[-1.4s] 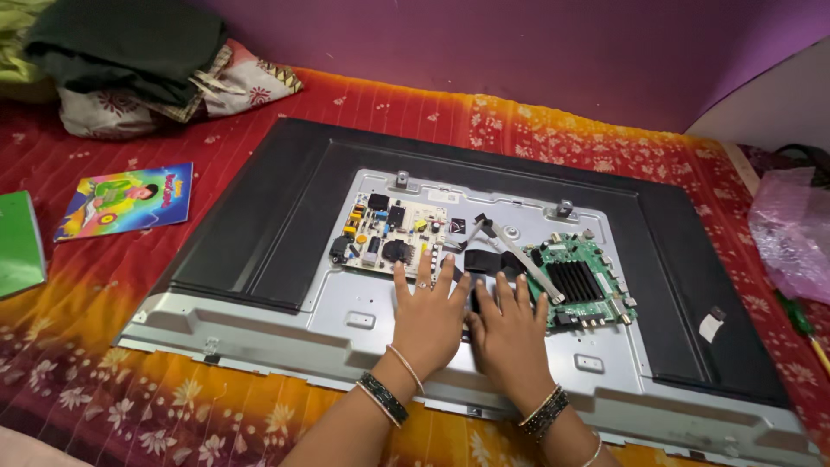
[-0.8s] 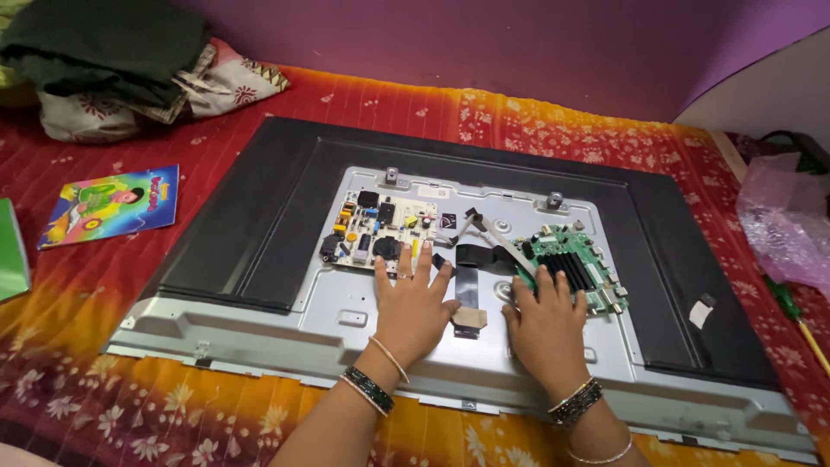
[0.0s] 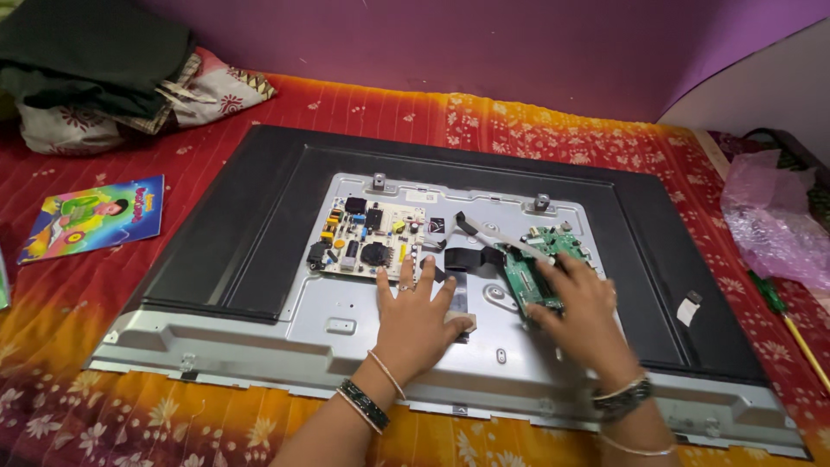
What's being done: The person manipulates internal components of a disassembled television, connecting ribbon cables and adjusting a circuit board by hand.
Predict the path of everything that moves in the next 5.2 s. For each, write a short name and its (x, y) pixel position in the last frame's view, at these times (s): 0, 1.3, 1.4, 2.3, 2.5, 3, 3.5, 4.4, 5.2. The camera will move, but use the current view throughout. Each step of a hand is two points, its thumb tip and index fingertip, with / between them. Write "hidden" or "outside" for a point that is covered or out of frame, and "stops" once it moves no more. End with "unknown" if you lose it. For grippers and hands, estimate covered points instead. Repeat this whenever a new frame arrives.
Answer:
green circuit board with black heatsink: (551, 272) (546, 270) (544, 268) stops
left hand: (471, 321)/(451, 281) (472, 323)/(452, 282) (473, 323)/(451, 282) (472, 324)/(452, 284) (472, 325)/(452, 284) (472, 324)/(453, 284) (473, 324)/(454, 284) (475, 337)/(458, 291) (467, 344)/(452, 296)
right hand: (527, 308)/(540, 265) (560, 318)/(585, 277) (558, 315)/(582, 278) (549, 306)/(579, 285) (552, 304)/(581, 288) (555, 305)/(583, 289) (564, 299)/(596, 266) (508, 312)/(521, 271) (485, 327)/(490, 287)

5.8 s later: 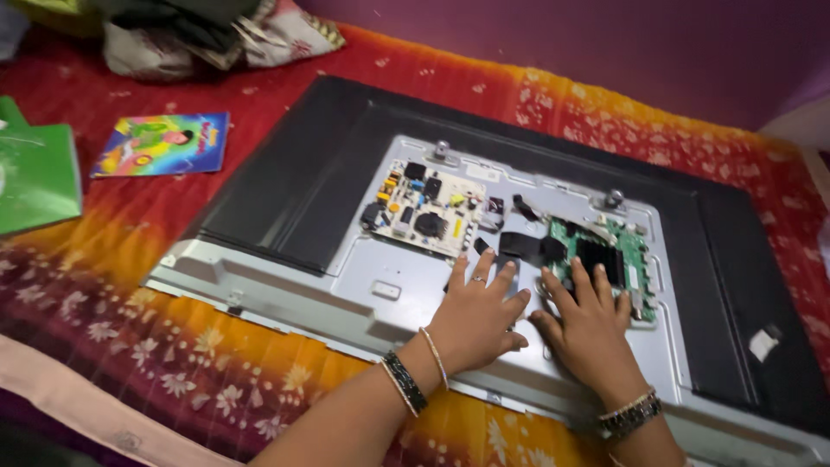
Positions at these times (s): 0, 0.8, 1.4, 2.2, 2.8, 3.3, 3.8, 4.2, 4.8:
small green-handled screwdriver: hidden outside (825, 396) (486, 222) (456, 235) stops
left hand: (524, 346)/(526, 295) (553, 353)/(559, 300) (534, 342)/(535, 296) (415, 241)/(412, 204) (427, 253)/(424, 204) (434, 257)/(425, 203) (438, 260)/(428, 206) (442, 262)/(423, 205) (441, 260)/(435, 209)
right hand: (534, 315)/(545, 274) outside (799, 408)/(829, 409) (479, 224)/(469, 222) (455, 244)/(454, 234) (451, 244)/(453, 235) stops

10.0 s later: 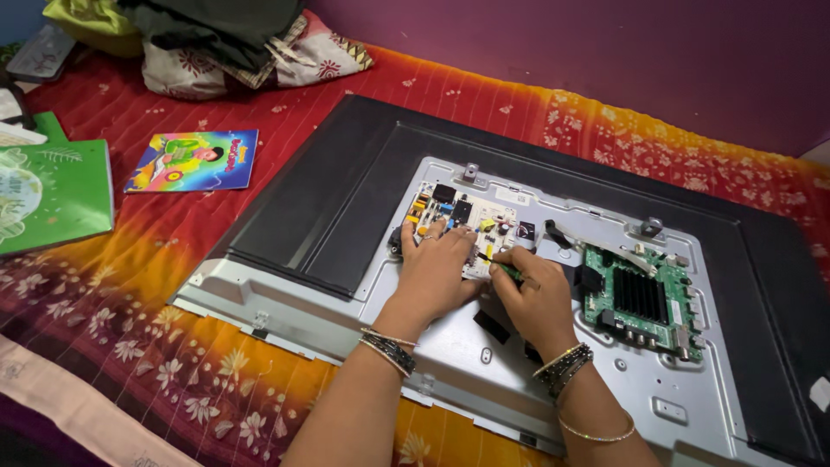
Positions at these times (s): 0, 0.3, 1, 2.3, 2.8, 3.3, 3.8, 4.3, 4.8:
left hand: (484, 284)/(472, 235) (481, 287)/(477, 239) (487, 288)/(468, 214) (486, 287)/(472, 213) (485, 286)/(475, 217) (479, 280)/(476, 218) (488, 287)/(477, 224) (486, 288)/(478, 235) (477, 284)/(483, 247)
right hand: (492, 268)/(497, 263) (492, 268)/(497, 263) (494, 269)/(496, 260) (494, 270)/(495, 262) (496, 270)/(496, 262) (482, 281)/(484, 271) (505, 264)/(503, 255) (501, 265)/(501, 257) (486, 274)/(488, 265)

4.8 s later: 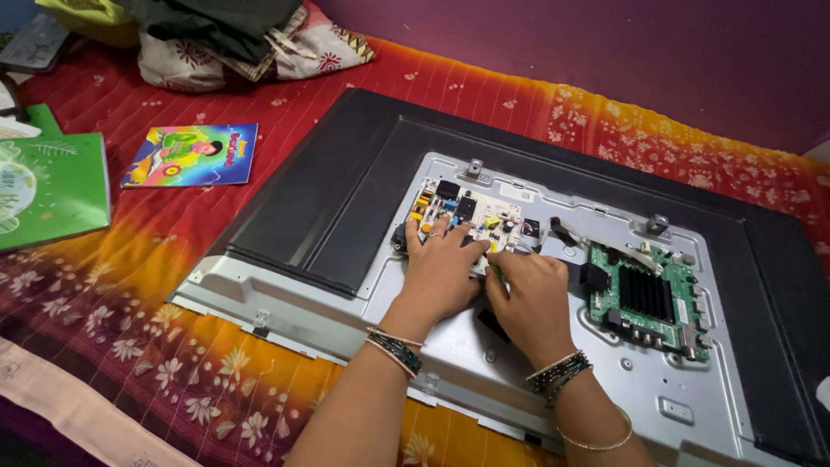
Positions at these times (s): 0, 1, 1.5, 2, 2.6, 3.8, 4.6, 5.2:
small green-handled screwdriver: (503, 270) (523, 265) (517, 265) (518, 263) (519, 260) hidden (516, 260) (520, 262)
left hand: (480, 282)/(486, 244) (489, 291)/(483, 228) (489, 288)/(490, 241) (473, 278)/(486, 245) (492, 296)/(482, 229) (478, 279)/(482, 242) (490, 290)/(483, 231) (479, 282)/(481, 238)
right hand: (489, 272)/(491, 263) (506, 262)/(506, 253) (503, 265)/(503, 254) (487, 270)/(486, 260) (522, 257)/(509, 249) (485, 275)/(484, 260) (508, 260)/(502, 248) (487, 274)/(485, 259)

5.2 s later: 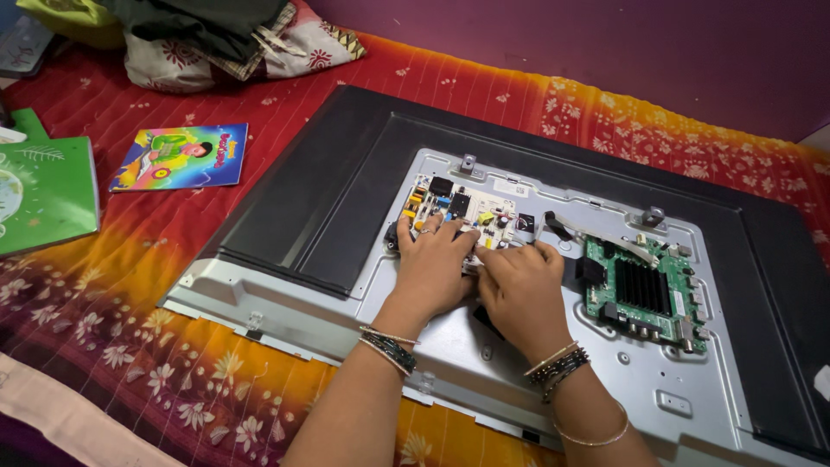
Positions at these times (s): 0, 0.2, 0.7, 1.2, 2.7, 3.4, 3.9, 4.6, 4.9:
left hand: (474, 278)/(476, 234) (471, 276)/(475, 233) (481, 287)/(472, 225) (477, 280)/(472, 228) (467, 253)/(474, 234) (467, 259)/(479, 250) (465, 254)/(477, 240) (467, 247)/(475, 236) (466, 250)/(478, 244)
right hand: (482, 270)/(479, 255) (480, 271)/(475, 256) (512, 256)/(501, 249) (506, 262)/(496, 257) (502, 263)/(498, 254) (474, 284)/(475, 276) (494, 265)/(491, 255) stops

